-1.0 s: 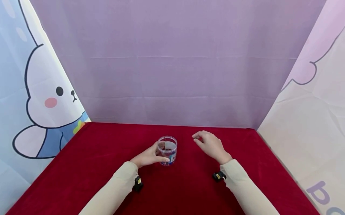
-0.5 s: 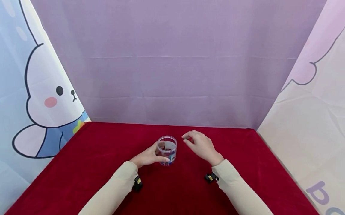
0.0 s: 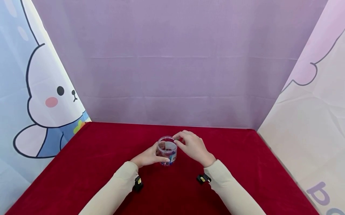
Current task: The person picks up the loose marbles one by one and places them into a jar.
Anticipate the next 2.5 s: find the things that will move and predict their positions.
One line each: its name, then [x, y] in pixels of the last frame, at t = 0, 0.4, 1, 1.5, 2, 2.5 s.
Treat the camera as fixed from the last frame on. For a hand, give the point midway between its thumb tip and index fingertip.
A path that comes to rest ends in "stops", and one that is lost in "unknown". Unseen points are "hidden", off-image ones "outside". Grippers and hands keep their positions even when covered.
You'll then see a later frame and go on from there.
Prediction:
right hand: [173, 141] [169, 143] [169, 143] [172, 143] [177, 145] [183, 148]

